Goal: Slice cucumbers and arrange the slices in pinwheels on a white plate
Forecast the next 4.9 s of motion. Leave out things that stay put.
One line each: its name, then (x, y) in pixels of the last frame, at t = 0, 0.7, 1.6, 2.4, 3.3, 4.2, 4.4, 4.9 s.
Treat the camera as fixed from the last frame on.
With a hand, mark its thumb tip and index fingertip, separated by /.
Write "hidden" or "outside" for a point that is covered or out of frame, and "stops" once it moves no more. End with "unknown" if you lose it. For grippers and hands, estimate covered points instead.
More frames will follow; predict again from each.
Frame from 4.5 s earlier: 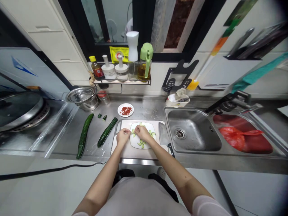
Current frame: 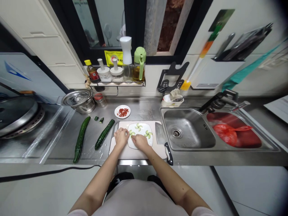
small red chili piece: hidden hidden hidden hidden hidden hidden (127, 108) (130, 114)
left hand: (128, 133)/(128, 133) (128, 133)/(128, 133) (128, 132)/(128, 133) (119, 140)/(119, 140) (121, 137)/(121, 138) (121, 134)/(120, 135) (121, 126)/(121, 128) (130, 115)/(130, 117)
right hand: (133, 138)/(132, 137) (132, 137)/(131, 136) (133, 137)/(132, 137) (163, 138)/(161, 137) (129, 109)/(128, 110) (127, 109)/(127, 110) (125, 108)/(126, 108) (131, 114)/(132, 114)

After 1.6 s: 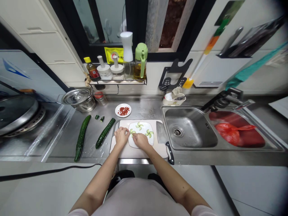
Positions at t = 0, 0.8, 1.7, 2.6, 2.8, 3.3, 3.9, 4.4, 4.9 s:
small red chili piece: hidden hidden hidden hidden (127, 106) (131, 111) (139, 119) (140, 123) (139, 123)
left hand: (129, 131)/(129, 132) (120, 139)/(120, 139) (122, 136)/(121, 137) (122, 133)/(121, 134) (122, 125)/(122, 127) (131, 114)/(131, 116) (138, 119)/(138, 120) (137, 123)/(137, 124) (139, 124)/(138, 124)
right hand: (134, 136)/(133, 136) (164, 138)/(162, 137) (130, 107)/(129, 108) (128, 107)/(127, 108) (126, 106)/(127, 107) (132, 113)/(132, 113) (141, 120)/(140, 121) (142, 124)/(141, 125) (141, 124)/(141, 125)

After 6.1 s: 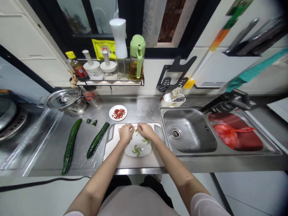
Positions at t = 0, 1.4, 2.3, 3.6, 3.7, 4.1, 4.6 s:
small red chili piece: hidden hidden (117, 114) (143, 135) (144, 136) (146, 137) (146, 138)
left hand: (133, 129)/(133, 128) (118, 116)/(117, 117) (118, 113)/(117, 113) (142, 138)/(143, 136) (143, 138)/(144, 137) stops
right hand: (138, 128)/(138, 128) (144, 143)/(143, 143) (144, 145)/(142, 145) (149, 139)/(148, 140) stops

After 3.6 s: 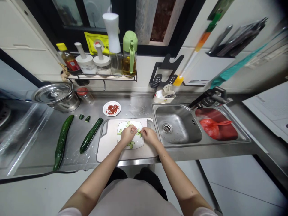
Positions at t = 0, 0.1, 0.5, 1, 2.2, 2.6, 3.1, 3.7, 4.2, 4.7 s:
left hand: (136, 131)/(136, 129) (136, 131)/(137, 130) (137, 132)/(138, 131) (137, 132)/(139, 131) (138, 132)/(139, 131) (134, 129)/(135, 129) (115, 117)/(115, 116) (105, 109)/(107, 108) (109, 108)/(110, 107) (110, 107)/(111, 109)

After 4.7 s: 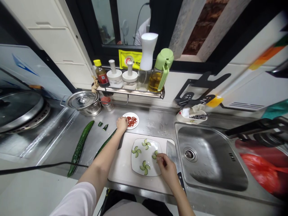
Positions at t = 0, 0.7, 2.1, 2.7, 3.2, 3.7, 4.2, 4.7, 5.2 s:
small red chili piece: hidden (128, 122) (144, 162) (143, 166) (144, 167) (144, 167) (144, 171) stops
left hand: (127, 120)/(128, 121) (127, 120)/(127, 121) (142, 160)/(142, 156) (141, 166)/(142, 165) (141, 166)/(142, 165) (142, 166)/(143, 165) (138, 161)/(139, 159) (127, 137)/(127, 136) (126, 125)/(127, 124)
right hand: (157, 157)/(156, 157) (157, 159)/(156, 158) (147, 162)/(147, 164) (146, 166)/(145, 168) (146, 166)/(146, 168) (147, 167)/(146, 167) (154, 162)/(153, 164) (157, 164)/(156, 164) (159, 164)/(157, 163)

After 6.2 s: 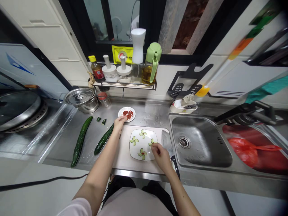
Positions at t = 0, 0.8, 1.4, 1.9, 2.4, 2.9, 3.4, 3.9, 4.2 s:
small red chili piece: hidden (139, 151) (135, 144) (134, 141) stops
right hand: (152, 147)/(151, 147) (140, 152)/(140, 153) (137, 144)/(136, 146) (136, 140)/(135, 142) (135, 140)/(135, 142) (135, 140)/(135, 141) (136, 140)/(135, 141) (145, 136)/(144, 136) (164, 146)/(163, 146)

